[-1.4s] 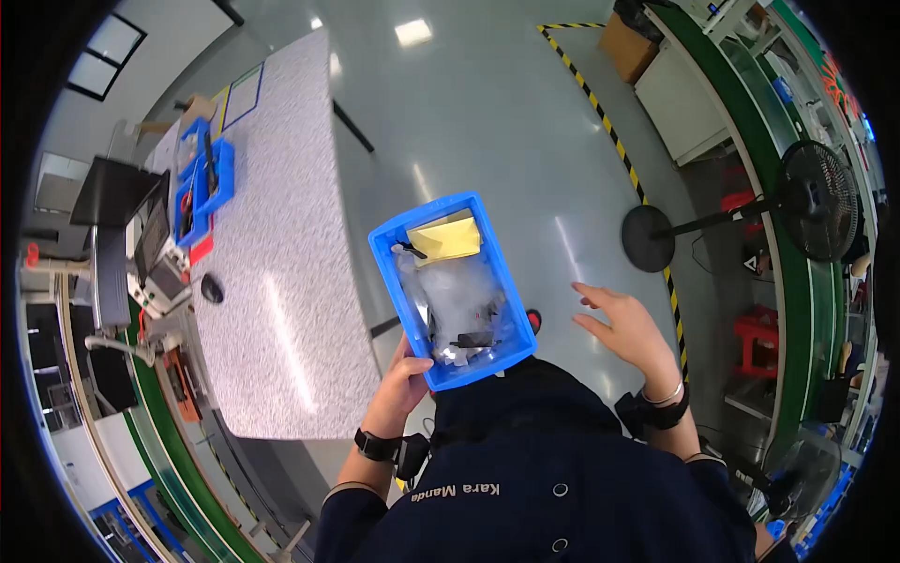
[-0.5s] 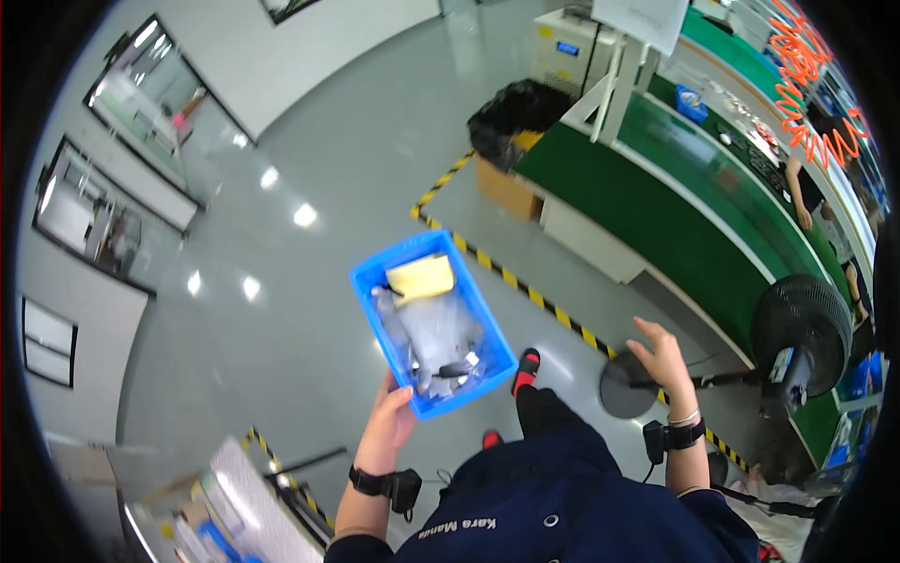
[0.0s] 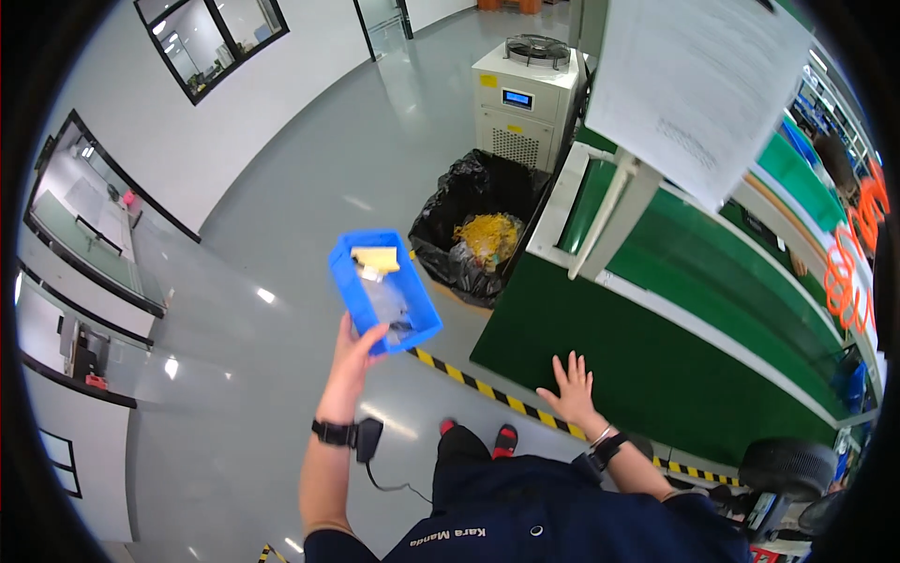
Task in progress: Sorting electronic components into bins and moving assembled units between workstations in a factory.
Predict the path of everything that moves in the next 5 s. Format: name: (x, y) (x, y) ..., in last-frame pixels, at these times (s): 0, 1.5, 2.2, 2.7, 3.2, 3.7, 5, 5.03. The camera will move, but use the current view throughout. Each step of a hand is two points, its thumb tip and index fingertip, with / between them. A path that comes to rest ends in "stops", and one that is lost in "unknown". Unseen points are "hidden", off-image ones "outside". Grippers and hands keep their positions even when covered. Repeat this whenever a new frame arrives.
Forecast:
blue plastic bin: (384, 291) (473, 186) (463, 213) (470, 227) (468, 220) (466, 228) (437, 206) (437, 205)
left hand: (384, 326)/(363, 309) (446, 201)/(458, 195) (431, 231)/(441, 220) (437, 241)/(447, 237) (438, 232)/(446, 230) (438, 239)/(445, 238) (425, 222)/(421, 222) (427, 219)/(422, 214)
right hand: (539, 394)/(557, 359) (527, 276)/(532, 268) (445, 208)/(455, 181) (460, 222)/(460, 216) (453, 223)/(457, 207) (456, 228)/(457, 222) (440, 228)/(439, 219) (444, 227)/(443, 217)

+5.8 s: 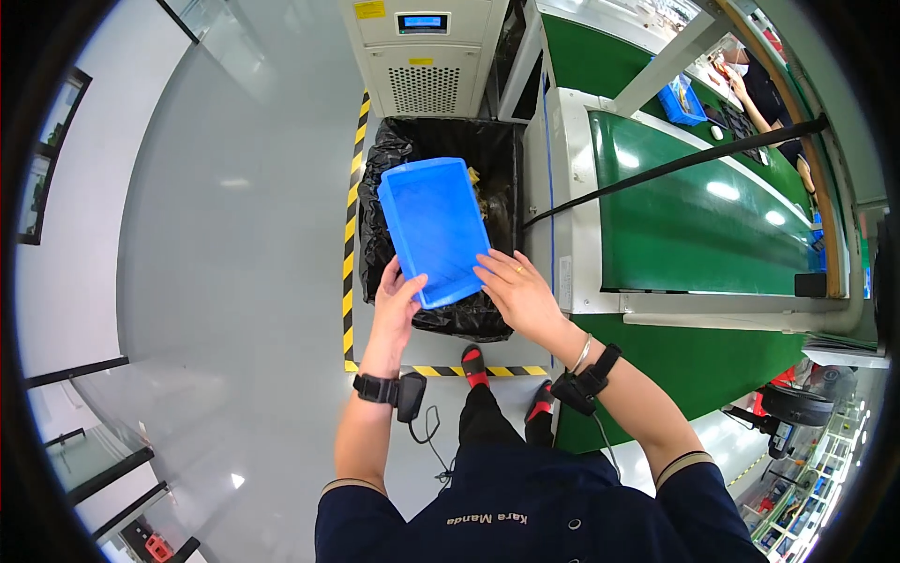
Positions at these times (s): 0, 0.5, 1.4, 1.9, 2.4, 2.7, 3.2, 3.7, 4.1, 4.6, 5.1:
blue plastic bin: (433, 232) (404, 253) (416, 261) (413, 263) (409, 266) (425, 275) (409, 289) (401, 288) (411, 303) (376, 274) (416, 230)
left hand: (424, 277)/(406, 254) (422, 299)/(386, 275) (430, 326)/(396, 295) (429, 331)/(391, 298) (420, 334)/(395, 305) (428, 340)/(404, 311) (410, 343)/(390, 322) (414, 346)/(385, 322) (418, 358)/(388, 332) (403, 344)/(355, 311) (430, 306)/(384, 262)
right hand: (488, 291)/(482, 272) (470, 285)/(470, 258) (436, 299)/(428, 264) (435, 302)/(419, 279) (431, 301)/(419, 271) (438, 296)/(426, 278) (463, 255)/(452, 240) (419, 306)/(403, 292) (432, 290)/(421, 276) (495, 273)/(496, 256) (454, 319)/(436, 288)

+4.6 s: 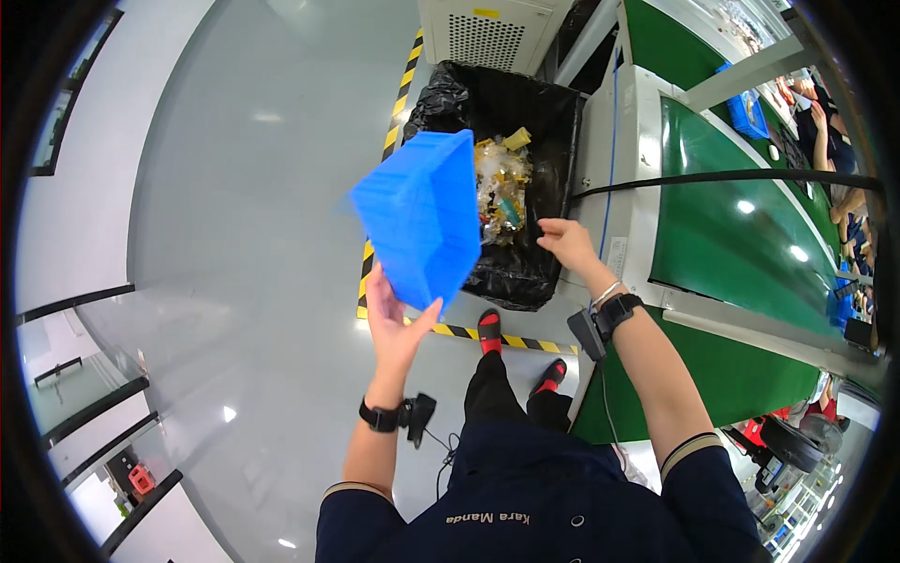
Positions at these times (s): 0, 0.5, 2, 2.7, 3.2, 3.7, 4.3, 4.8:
blue plastic bin: (419, 218) (473, 177) (467, 186) (661, 350) (663, 393) (569, 306) (546, 354) (538, 373)
left hand: (439, 300)/(389, 256) (475, 262)/(432, 207) (472, 310)/(440, 246) (608, 458)/(614, 395) (622, 445)/(617, 404) (571, 332)/(557, 315) (514, 396)/(513, 369) (504, 422)/(500, 390)
right hand: (538, 239)/(541, 222) (496, 281)/(483, 244) (576, 312)/(584, 312) (593, 493)/(657, 442) (615, 461)/(628, 429) (589, 353)/(583, 323) (543, 136)/(544, 126) (501, 156)/(503, 141)

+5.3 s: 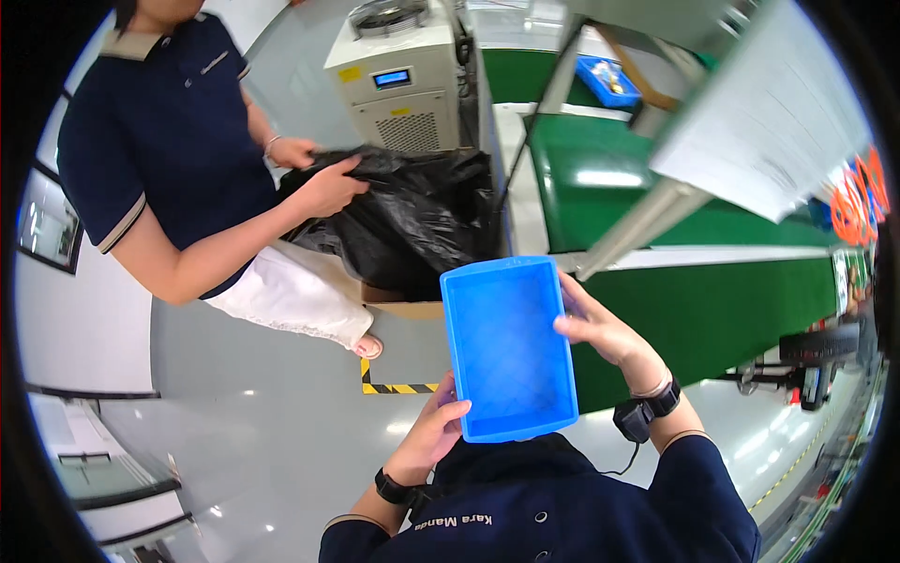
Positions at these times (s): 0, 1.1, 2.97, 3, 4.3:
blue plastic bin: (508, 349) (750, 462) (810, 481) (812, 479) (825, 475)
left hand: (468, 405)/(472, 370) (736, 467)/(740, 438) (812, 478)/(810, 470) (814, 477)/(812, 469) (839, 447)/(836, 447)
right hand: (558, 312)/(546, 270) (764, 482)/(775, 460) (799, 499)/(798, 495) (800, 498)/(800, 494) (825, 482)/(820, 483)

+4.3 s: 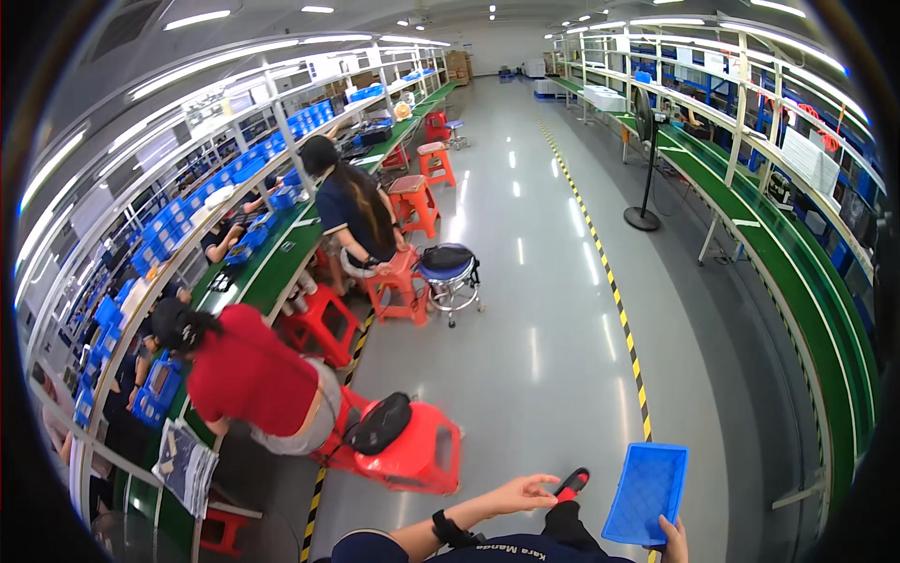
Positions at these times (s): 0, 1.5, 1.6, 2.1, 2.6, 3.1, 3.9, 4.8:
blue plastic bin: (645, 494) (507, 167) (505, 161) (493, 138) (494, 135) (491, 123) (480, 111) (460, 101)
left hand: (551, 502)/(559, 483) (505, 173)/(498, 182) (503, 166)/(495, 174) (494, 146)/(488, 151) (491, 138)/(486, 145) (489, 125)/(486, 135) (479, 114)/(476, 124) (447, 108)/(445, 113)
right hand: (662, 518)/(661, 509) (533, 170)/(531, 175) (530, 166)/(528, 171) (512, 139)/(512, 142) (515, 131)/(515, 139) (501, 125)/(502, 130) (489, 113)/(491, 116) (468, 103)/(470, 105)

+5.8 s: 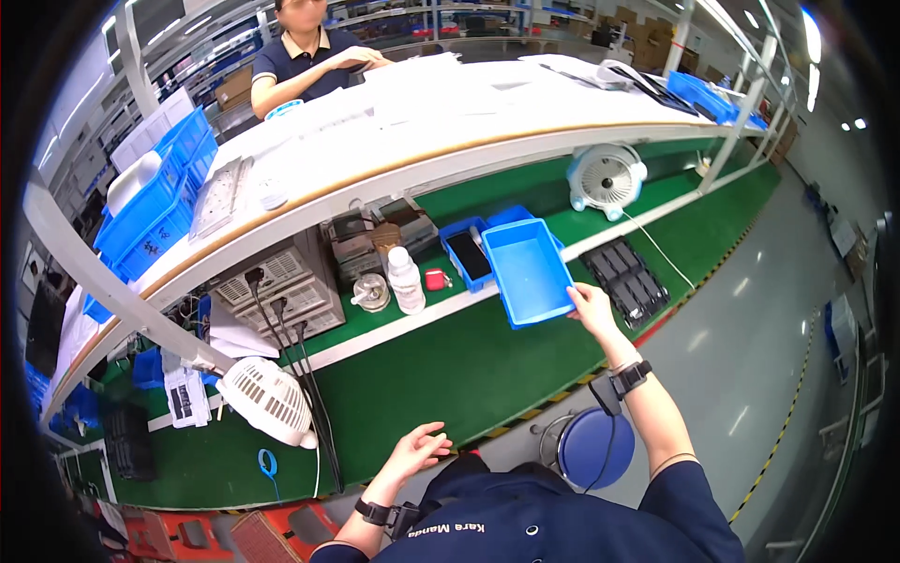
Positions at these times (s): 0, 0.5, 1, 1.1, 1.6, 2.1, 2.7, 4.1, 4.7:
blue plastic bin: (529, 272) (478, 239) stops
clear plastic packet with white label: (562, 93) (562, 93) (562, 93) (562, 93) (562, 93) (562, 93) (602, 85) (475, 393) (486, 378)
left hand: (443, 439)/(440, 428) (442, 410)/(436, 408) (479, 397)/(471, 397) (478, 402)/(471, 401) (459, 464)/(450, 457) (445, 460)/(436, 451) (448, 418)/(434, 406) (471, 393)/(448, 383) (478, 374)/(469, 371)
right hand: (568, 288)/(566, 287) (510, 251)/(515, 251) (507, 255)/(512, 257) (505, 255)/(511, 259) (518, 278)/(519, 270) (575, 103)/(553, 71) (603, 103)/(594, 104) (513, 381)/(480, 364) (489, 393)/(471, 374)

